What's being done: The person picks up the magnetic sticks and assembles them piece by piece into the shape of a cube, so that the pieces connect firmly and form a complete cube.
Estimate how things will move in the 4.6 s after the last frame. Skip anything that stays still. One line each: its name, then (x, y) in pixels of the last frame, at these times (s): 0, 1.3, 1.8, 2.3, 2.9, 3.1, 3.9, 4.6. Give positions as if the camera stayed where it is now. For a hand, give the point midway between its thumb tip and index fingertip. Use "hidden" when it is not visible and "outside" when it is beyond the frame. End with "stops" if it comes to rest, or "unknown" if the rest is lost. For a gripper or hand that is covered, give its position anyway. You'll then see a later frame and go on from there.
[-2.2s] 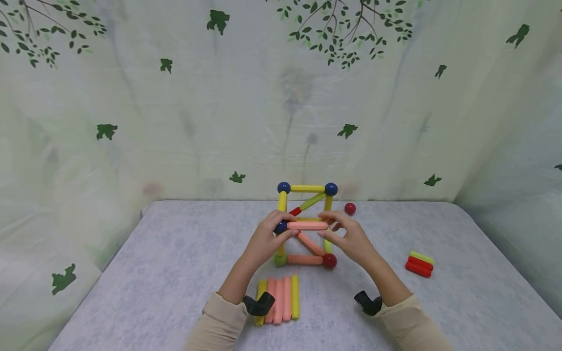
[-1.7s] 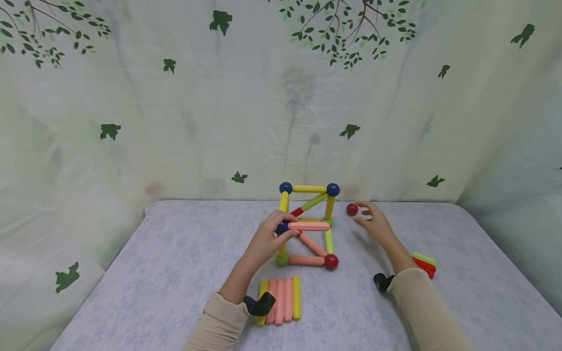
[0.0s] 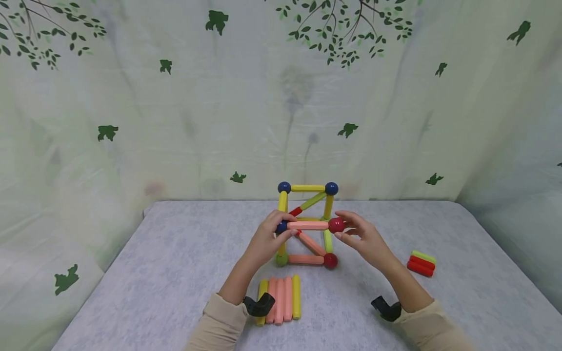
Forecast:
long yellow magnetic stick: (296, 296) (307, 302) (330, 258) (334, 244) stops
long yellow magnetic stick: (263, 297) (263, 297) (263, 297) (263, 297) (263, 297) (263, 297) (263, 297) (273, 304)
left hand: (288, 227) (288, 226) (287, 227) (287, 227) (279, 224) (273, 226) (255, 276) (274, 292)
right hand: (328, 223) (295, 308) (317, 253) (324, 237) (326, 230) (326, 231) (386, 250) (397, 273)

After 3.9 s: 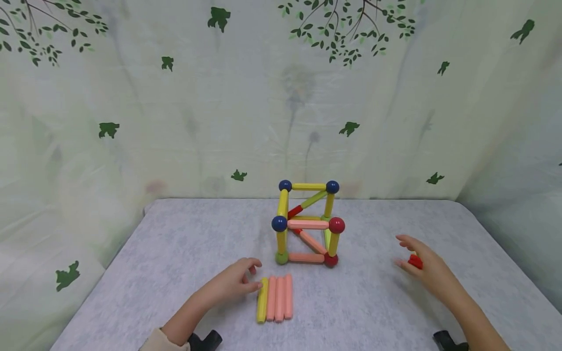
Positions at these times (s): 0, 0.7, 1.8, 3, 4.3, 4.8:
long yellow magnetic stick: (263, 300) (273, 302) (302, 249) (306, 262) (303, 244) (302, 239)
short red magnetic stick: (418, 270) (417, 271) (326, 260) (327, 260) (322, 251) (320, 248)
left hand: (256, 274) (274, 290) (292, 247) (306, 262) (286, 232) (284, 230)
right hand: (387, 249) (398, 271) (314, 262) (313, 261) (299, 250) (299, 246)

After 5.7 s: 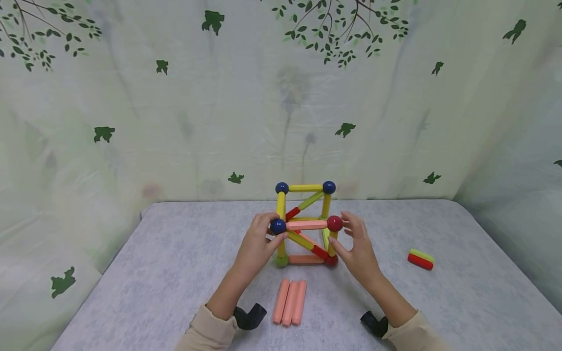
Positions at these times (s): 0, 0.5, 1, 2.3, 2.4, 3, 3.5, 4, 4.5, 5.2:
magnetic cube frame: (306, 224) (311, 223) (317, 223) (313, 223) (311, 223) (302, 225) stops
long pink magnetic stick: (306, 225) (305, 222) (299, 216) (286, 205) (285, 204) (278, 203) stops
red magnetic ball: (335, 223) (332, 229) (319, 232) (289, 227) (286, 226) (274, 225) stops
long yellow magnetic stick: (332, 244) (329, 249) (316, 252) (289, 246) (286, 246) (275, 245) stops
long yellow magnetic stick: (300, 240) (298, 235) (293, 228) hidden hidden (279, 219) hidden hidden hidden hidden
short red magnetic stick: (321, 253) (317, 253) (306, 250) hidden hidden (280, 241) (279, 241) (279, 241) (279, 241) hidden
long pink magnetic stick: (299, 302) (299, 302) (299, 302) (299, 302) (299, 302) (299, 302) (299, 302) (300, 304) (299, 266) (306, 227)
left hand: (276, 227) (275, 215) (275, 200) (286, 225) (282, 224) (270, 226) stops
right hand: (326, 228) (320, 233) (309, 236) (336, 223) (333, 226) (321, 231) (307, 253) (295, 303) (291, 269) (300, 232)

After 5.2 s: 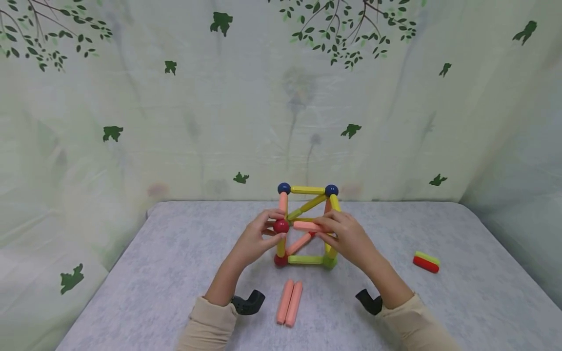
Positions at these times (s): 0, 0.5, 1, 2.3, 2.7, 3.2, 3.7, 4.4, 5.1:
long pink magnetic stick: (285, 301) (285, 301) (285, 301) (276, 293) (290, 260) (300, 248) (312, 256) (305, 263) (310, 261)
short red magnetic stick: (426, 264) (426, 264) (426, 264) (415, 262) (365, 256) (328, 260) stops
left hand: (277, 225) (280, 227) (279, 227) (279, 278) (284, 255) (293, 247) (304, 254) (305, 259) (307, 260)
right hand: (305, 233) (303, 232) (317, 229) (397, 263) (352, 256) (317, 262) (313, 261) (313, 260) (308, 260)

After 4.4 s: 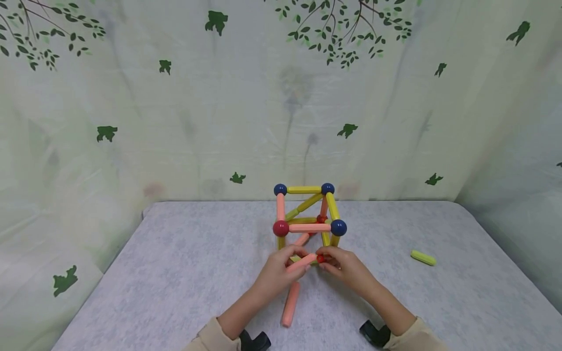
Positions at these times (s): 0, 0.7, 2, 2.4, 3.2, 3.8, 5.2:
long pink magnetic stick: (301, 263) (307, 261) (301, 245) stops
long pink magnetic stick: (291, 304) (291, 304) (291, 304) (291, 304) (291, 304) (291, 300) (298, 194)
short green magnetic stick: (423, 257) (423, 257) (423, 257) (423, 257) (423, 257) (424, 261) (327, 215)
left hand: (302, 259) (303, 260) (283, 234) (282, 233) (282, 266) (287, 300) (287, 187)
right hand: (310, 260) (305, 260) (298, 249) (299, 246) (359, 246) (409, 261) (315, 214)

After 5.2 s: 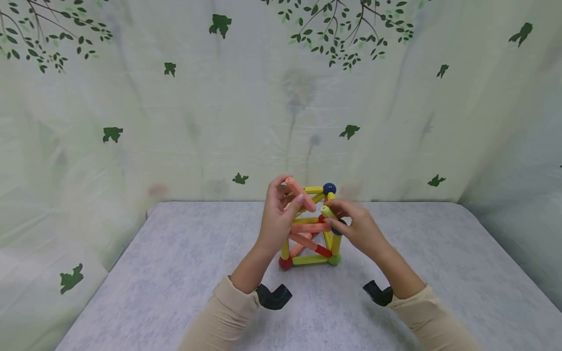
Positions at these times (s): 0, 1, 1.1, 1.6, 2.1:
short green magnetic stick: (329, 214) (322, 206) (321, 205) (318, 210) (318, 212)
left hand: (289, 187) (285, 185) (283, 187) (282, 197) (282, 197)
right hand: (317, 214) (298, 196) (296, 195) (293, 203) (292, 207)

